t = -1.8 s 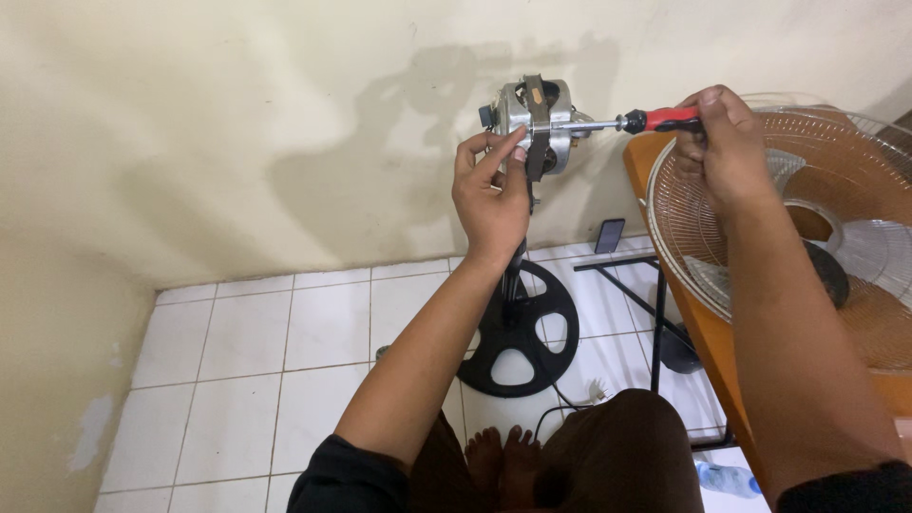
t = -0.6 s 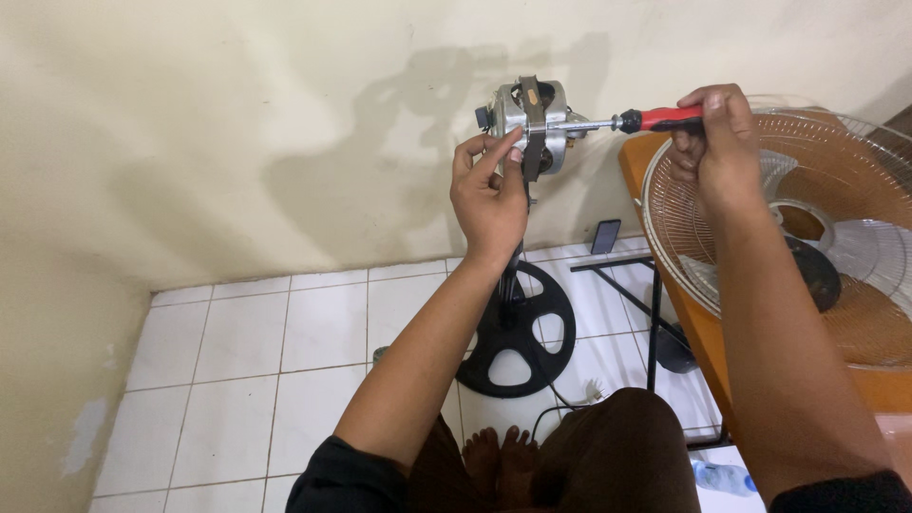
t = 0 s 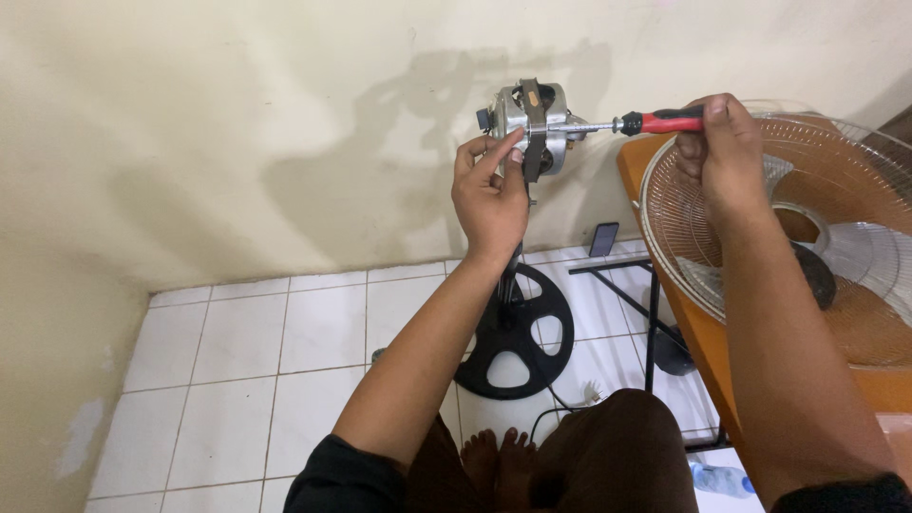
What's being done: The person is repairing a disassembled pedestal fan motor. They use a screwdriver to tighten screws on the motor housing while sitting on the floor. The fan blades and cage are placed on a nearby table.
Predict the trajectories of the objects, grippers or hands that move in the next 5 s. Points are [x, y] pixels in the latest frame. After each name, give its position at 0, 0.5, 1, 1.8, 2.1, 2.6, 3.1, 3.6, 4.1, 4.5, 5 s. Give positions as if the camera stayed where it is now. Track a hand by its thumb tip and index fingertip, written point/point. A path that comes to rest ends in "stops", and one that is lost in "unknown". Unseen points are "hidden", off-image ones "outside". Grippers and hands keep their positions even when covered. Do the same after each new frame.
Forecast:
right hand: [717, 93]/[687, 118] [712, 99]/[690, 85] [705, 103]/[674, 118] [704, 103]/[684, 110] [700, 99]/[675, 114] [706, 119]/[686, 118] [708, 106]/[691, 107] [714, 95]/[678, 118] [697, 100]/[673, 108] [689, 114]/[676, 117] [713, 124]/[698, 114]

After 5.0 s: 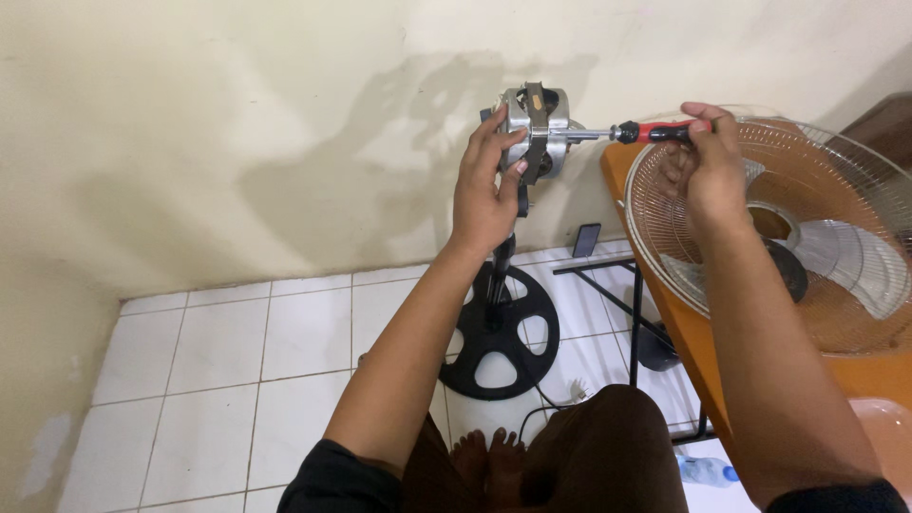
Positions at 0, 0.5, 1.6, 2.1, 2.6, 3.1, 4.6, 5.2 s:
red and black screwdriver: [634, 133] [632, 142] [633, 142] [633, 143] [629, 154] stops
left hand: [522, 163]/[525, 134] [514, 160]/[520, 131] [511, 168]/[519, 137] [510, 173]/[517, 138] [506, 172]/[514, 142] [513, 173]/[517, 145] [515, 168]/[521, 138] [511, 147]/[525, 118]
right hand: [702, 123]/[688, 113] [689, 127]/[671, 144] [694, 126]/[677, 143] [701, 132]/[684, 131] [687, 143]/[675, 148] [690, 150]/[674, 156] [695, 135]/[680, 152] [676, 141]/[668, 150]

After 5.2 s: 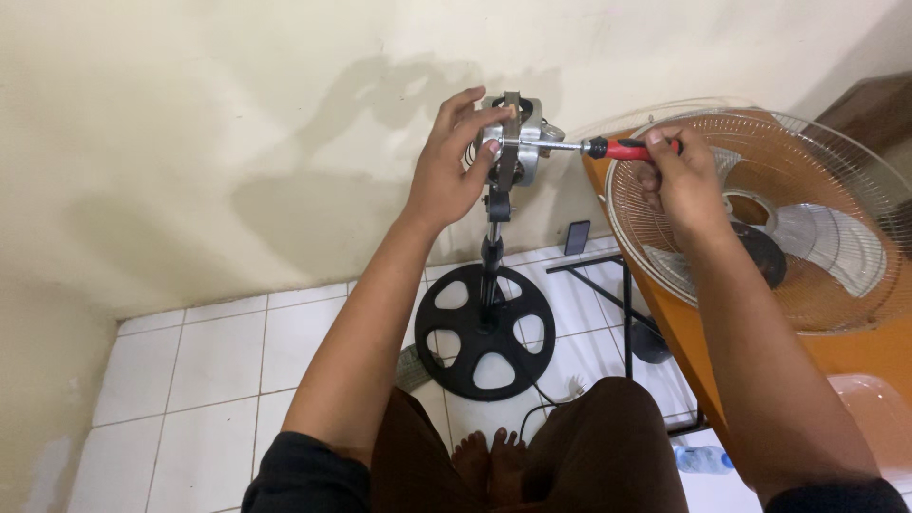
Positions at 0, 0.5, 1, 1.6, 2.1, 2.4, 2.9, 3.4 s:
left hand: [492, 148]/[504, 118] [497, 150]/[502, 132] [498, 153]/[495, 141] stops
right hand: [653, 135]/[646, 143] [656, 156]/[642, 146] [652, 155]/[656, 129] [648, 143]/[648, 127] [653, 138]/[659, 117] [653, 130]/[653, 115] [649, 128]/[645, 126] [649, 123]/[648, 131]

